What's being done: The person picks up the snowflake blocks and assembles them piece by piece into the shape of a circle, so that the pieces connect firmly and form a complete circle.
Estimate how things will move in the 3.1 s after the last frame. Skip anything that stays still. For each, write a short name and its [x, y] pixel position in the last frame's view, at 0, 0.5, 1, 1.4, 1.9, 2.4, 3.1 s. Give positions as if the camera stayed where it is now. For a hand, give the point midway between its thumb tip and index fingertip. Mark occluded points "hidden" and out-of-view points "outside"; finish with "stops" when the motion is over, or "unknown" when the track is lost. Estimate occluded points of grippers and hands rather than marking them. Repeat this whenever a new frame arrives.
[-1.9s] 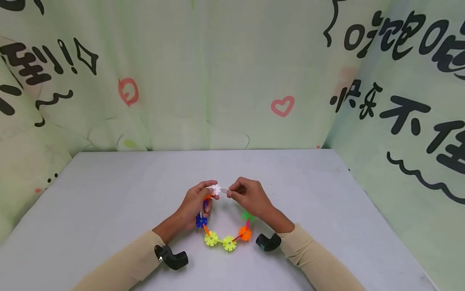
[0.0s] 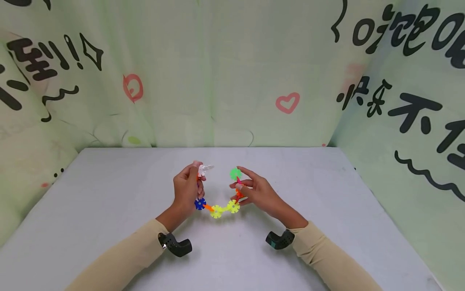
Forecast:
multicolored snowflake block chain: [217, 212] [218, 216] [217, 219] [215, 221] [219, 222] [217, 223] [215, 227]
white snowflake block: [209, 167] [216, 175] [219, 179] [218, 180] [219, 182] [220, 184] [221, 189]
left hand: [209, 163] [217, 168] [220, 171] [220, 173] [222, 175] [222, 177] [225, 179]
right hand: [242, 176] [239, 179] [237, 181] [235, 183] [236, 184] [235, 186] [236, 191]

